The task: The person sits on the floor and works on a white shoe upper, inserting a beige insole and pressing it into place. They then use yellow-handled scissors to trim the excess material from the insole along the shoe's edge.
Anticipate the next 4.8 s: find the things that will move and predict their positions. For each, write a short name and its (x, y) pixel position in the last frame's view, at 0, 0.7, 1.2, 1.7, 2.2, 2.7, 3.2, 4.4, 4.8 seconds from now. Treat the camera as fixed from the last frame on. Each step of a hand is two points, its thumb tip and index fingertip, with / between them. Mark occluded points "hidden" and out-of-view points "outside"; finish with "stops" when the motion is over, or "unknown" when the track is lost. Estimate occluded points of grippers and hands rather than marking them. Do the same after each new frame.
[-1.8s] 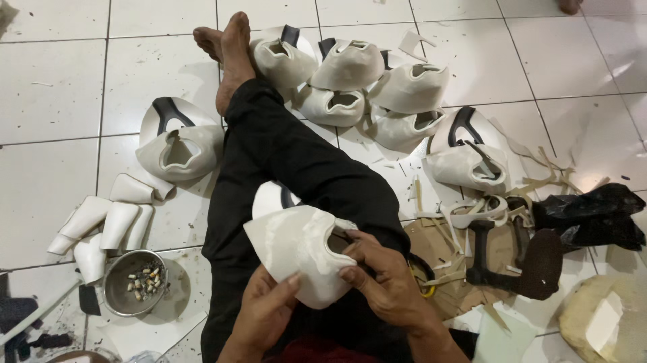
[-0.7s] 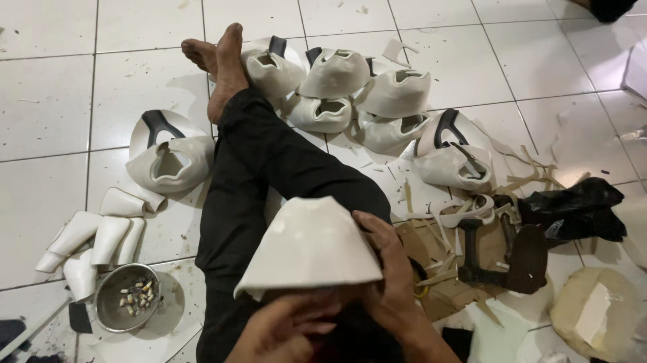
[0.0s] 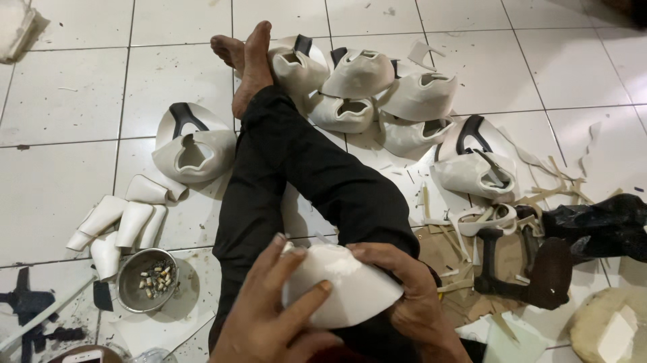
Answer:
white shoe upper with navy trim and beige lining: (339, 284) (322, 261) (322, 255) (306, 278) (294, 265) (302, 253) (311, 254) (317, 252) (316, 262)
left hand: (344, 344)/(327, 292) (337, 296)/(320, 271) (306, 285)/(307, 272) (249, 235)/(265, 238) (232, 239)/(235, 266) (291, 275)/(284, 248) (292, 258)/(295, 244) (297, 269)/(298, 256) (292, 251)/(292, 251)
right hand: (358, 291)/(358, 262) (348, 289)/(334, 263) (320, 292)/(317, 263) (334, 285)/(323, 284) (338, 269)/(332, 256) (315, 287)/(314, 254) (319, 288)/(309, 254) (331, 280)/(322, 262) (329, 293)/(321, 274)

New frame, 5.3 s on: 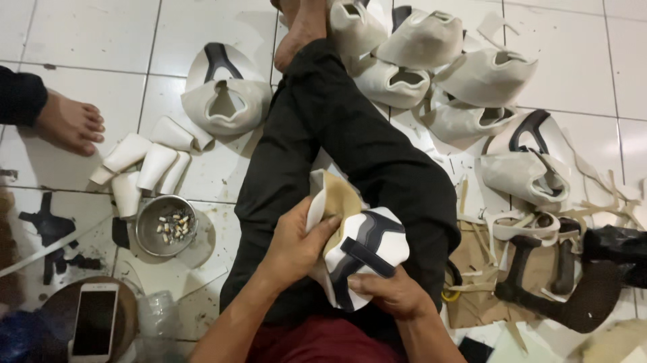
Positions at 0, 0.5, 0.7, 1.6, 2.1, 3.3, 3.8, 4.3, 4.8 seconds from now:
white shoe upper with navy trim and beige lining: (354, 242) (355, 232) (357, 229) (366, 244) (370, 237) (358, 251) (356, 254) (357, 250) (363, 242)
left hand: (340, 224)/(339, 221) (334, 258)/(322, 217) (350, 260)/(326, 219) (350, 239)/(352, 230) (358, 255)/(347, 242) (357, 226)/(349, 233) (358, 221)/(360, 223) (351, 253)/(353, 210) (342, 237)/(342, 207)
right hand: (352, 287)/(347, 260) (374, 255)/(365, 233) (381, 284)/(369, 239) (374, 275)/(368, 241) (402, 260)/(385, 233) (380, 284)/(364, 239) (377, 278)/(362, 239) (391, 264)/(380, 237) (367, 288)/(363, 261)

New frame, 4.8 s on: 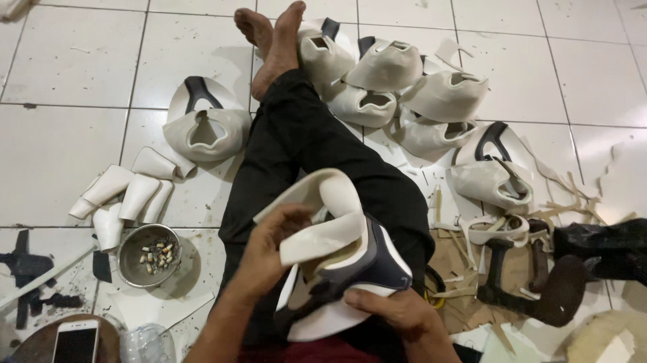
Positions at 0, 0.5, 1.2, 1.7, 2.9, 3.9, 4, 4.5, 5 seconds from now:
white shoe upper with navy trim and beige lining: (339, 257) (358, 245) (347, 223) (362, 229) (364, 233) (357, 234) (357, 233) (353, 236) (354, 240)
left hand: (317, 253)/(316, 225) (341, 301)/(348, 297) (280, 261)/(295, 223) (320, 299)/(325, 296) (316, 251)/(306, 249) (323, 248)/(323, 245) (326, 249)/(324, 247) (334, 239)/(325, 245) (336, 235)/(316, 247)
right hand: (346, 302)/(343, 276) (407, 256)/(383, 241) (346, 286)/(349, 256) (407, 282)/(391, 248) (351, 281)/(342, 257) (359, 294)/(338, 255) (360, 294)/(340, 268) (356, 288)/(347, 250) (355, 290)/(343, 254)

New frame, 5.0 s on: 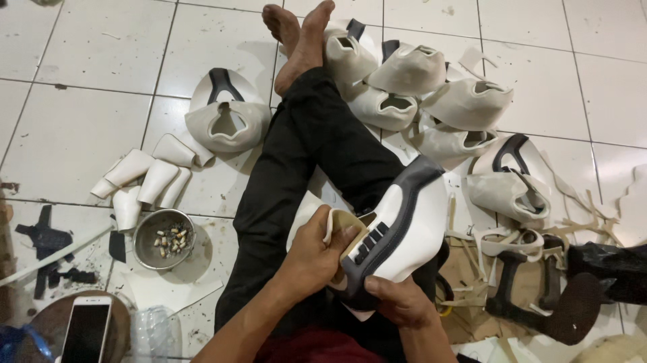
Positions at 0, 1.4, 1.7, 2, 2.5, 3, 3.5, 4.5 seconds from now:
white shoe upper with navy trim and beige lining: (372, 237) (381, 239) (387, 229) (376, 230) (368, 232) (353, 231) (359, 232) (360, 239)
left hand: (356, 229)/(335, 240) (359, 253)/(344, 259) (346, 263)/(349, 233) (348, 265)/(345, 235) (332, 263)/(304, 206) (304, 242)/(308, 235) (299, 247)/(296, 221) (348, 233)/(319, 241)
right hand: (370, 286)/(359, 251) (364, 300)/(363, 277) (411, 260)/(402, 233) (399, 252)/(394, 221) (408, 260)/(396, 239) (374, 254)/(378, 226) (392, 243)/(378, 219) (361, 277)/(355, 244)

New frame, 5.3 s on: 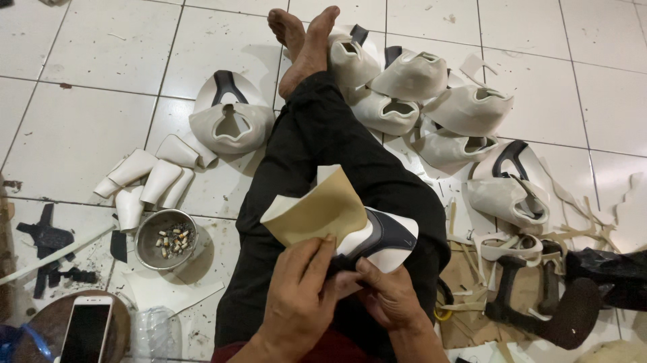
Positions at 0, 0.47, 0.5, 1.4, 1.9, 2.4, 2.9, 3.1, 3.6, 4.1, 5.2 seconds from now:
white shoe upper with navy trim and beige lining: (349, 230) (351, 238) (351, 238) (347, 238) (359, 225) (367, 225) (362, 229) (367, 249) (354, 223) (356, 233) (360, 227)
left hand: (351, 276)/(332, 242) (352, 276)/(343, 258) (353, 276)/(344, 258) (345, 277)/(334, 268) (320, 267)/(323, 263) (330, 285)/(323, 251) (301, 252)/(298, 248) (317, 245)/(305, 238) (348, 268)/(342, 251) (346, 276)/(339, 259) (339, 272)/(332, 269)
right hand: (360, 268)/(358, 236) (360, 274)/(356, 245) (360, 273)/(357, 246) (400, 248)/(357, 235) (383, 260)/(400, 220) (381, 259)/(392, 223) (374, 271)/(386, 229) (365, 275)/(369, 246) (370, 257)/(382, 221) (370, 265)/(379, 232) (376, 256)/(380, 223)

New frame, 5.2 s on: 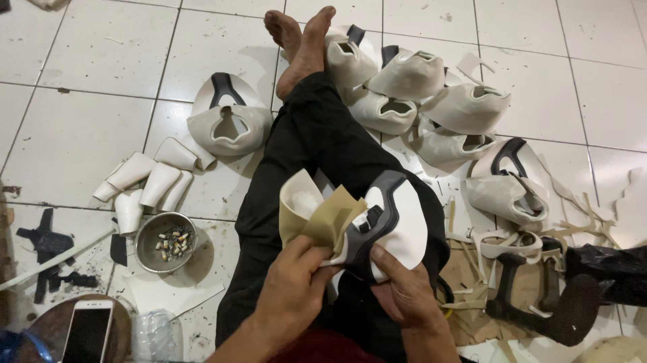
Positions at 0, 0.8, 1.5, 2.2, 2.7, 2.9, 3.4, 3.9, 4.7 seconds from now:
white shoe upper with navy trim and beige lining: (359, 227) (363, 227) (363, 232) (363, 231) (361, 234) (361, 234) (356, 233) (356, 234) (370, 235)
left hand: (338, 272)/(331, 269) (355, 273)/(347, 263) (343, 281)/(343, 274) (335, 279)/(329, 279) (345, 275)/(343, 267) (342, 273)/(335, 271) (340, 272)/(336, 250) (337, 266)/(331, 269) (334, 274)/(323, 282)
right hand: (375, 255)/(378, 223) (378, 262)/(377, 233) (376, 278)/(375, 252) (368, 258)/(374, 227) (366, 260)/(371, 233) (365, 260)/(372, 233) (362, 260)/(369, 230) (360, 263)/(367, 234) (376, 277)/(383, 242)

